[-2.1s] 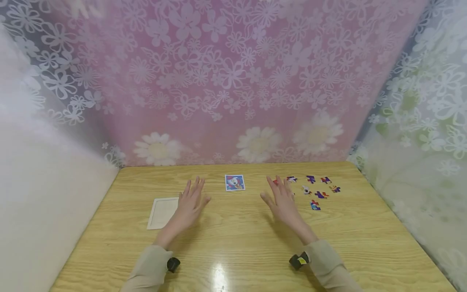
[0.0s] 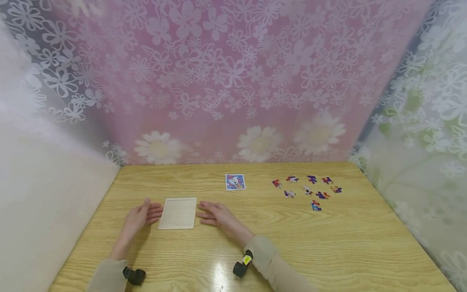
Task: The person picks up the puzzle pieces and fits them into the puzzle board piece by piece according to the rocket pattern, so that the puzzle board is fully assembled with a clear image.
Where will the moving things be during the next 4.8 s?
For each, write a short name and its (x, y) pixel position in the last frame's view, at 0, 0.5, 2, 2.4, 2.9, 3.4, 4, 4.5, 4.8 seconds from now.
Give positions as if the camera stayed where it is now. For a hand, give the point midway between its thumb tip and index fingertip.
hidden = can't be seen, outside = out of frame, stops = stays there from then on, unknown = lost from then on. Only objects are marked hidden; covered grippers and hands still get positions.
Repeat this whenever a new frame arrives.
square wooden puzzle board: (177, 213) (186, 213) (206, 211) (214, 210) (223, 210) (233, 210) (238, 210) stops
left hand: (160, 201) (168, 200) (189, 199) (198, 199) (208, 199) (217, 200) (223, 200) (224, 199) (226, 205)
right hand: (208, 203) (214, 202) (233, 200) (241, 199) (250, 200) (259, 199) (265, 199) (275, 179) (279, 178)

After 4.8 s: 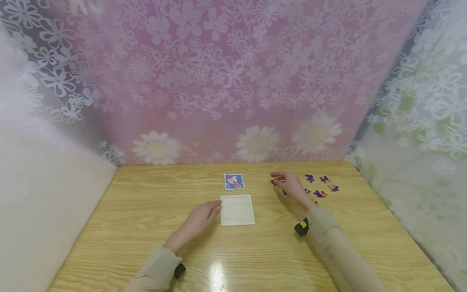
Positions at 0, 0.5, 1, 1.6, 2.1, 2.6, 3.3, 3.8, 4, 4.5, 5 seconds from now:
red corner puzzle piece: (275, 182) (275, 182) (274, 181) (273, 181) (263, 183) (247, 191) (229, 200) stops
left hand: (226, 204) (229, 214) unknown
right hand: (277, 177) (278, 181) (277, 182) (276, 178) (267, 180) (252, 188) (233, 201) stops

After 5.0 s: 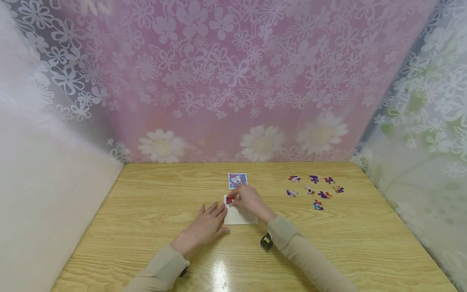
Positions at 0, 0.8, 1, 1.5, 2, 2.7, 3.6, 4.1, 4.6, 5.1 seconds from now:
purple, red and white puzzle piece: (295, 178) (295, 178) (295, 178) (295, 178) (294, 177) (295, 178) (293, 179) (281, 180) (263, 189) (245, 197)
right hand: (235, 199) (263, 178) (274, 173) (293, 168) (297, 174) (298, 178) (298, 175) (286, 176) (267, 185) (250, 192)

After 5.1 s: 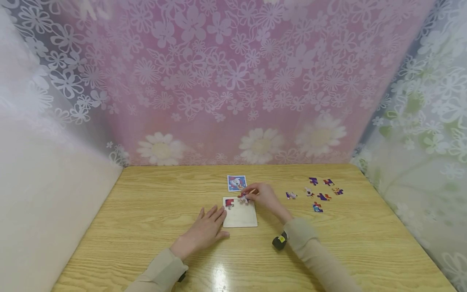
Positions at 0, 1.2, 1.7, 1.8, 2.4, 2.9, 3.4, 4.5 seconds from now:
right hand: (249, 194) (238, 201) (247, 190) (251, 188) (287, 180) (307, 173) (314, 176) (311, 174)

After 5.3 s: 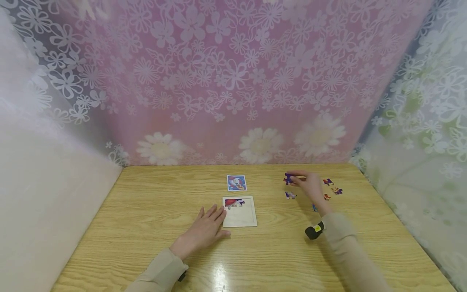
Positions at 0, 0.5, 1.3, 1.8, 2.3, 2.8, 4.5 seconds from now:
dark purple corner puzzle piece: (289, 178) (273, 183) (249, 198) (246, 201) stops
right hand: (294, 174) (279, 178) (254, 194) (251, 198) (250, 201) (249, 200) (292, 186)

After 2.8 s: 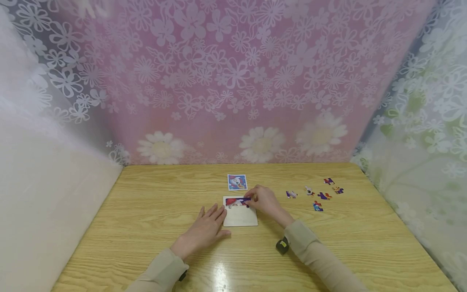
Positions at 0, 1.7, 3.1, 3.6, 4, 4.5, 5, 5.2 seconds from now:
white and blue edge puzzle piece: (291, 194) (291, 194) (289, 193) (275, 192) (258, 194) (240, 199) (230, 208) (230, 208)
right hand: (250, 200) (293, 185) (292, 189) (279, 188) (262, 190) (244, 197) (235, 205) (235, 205)

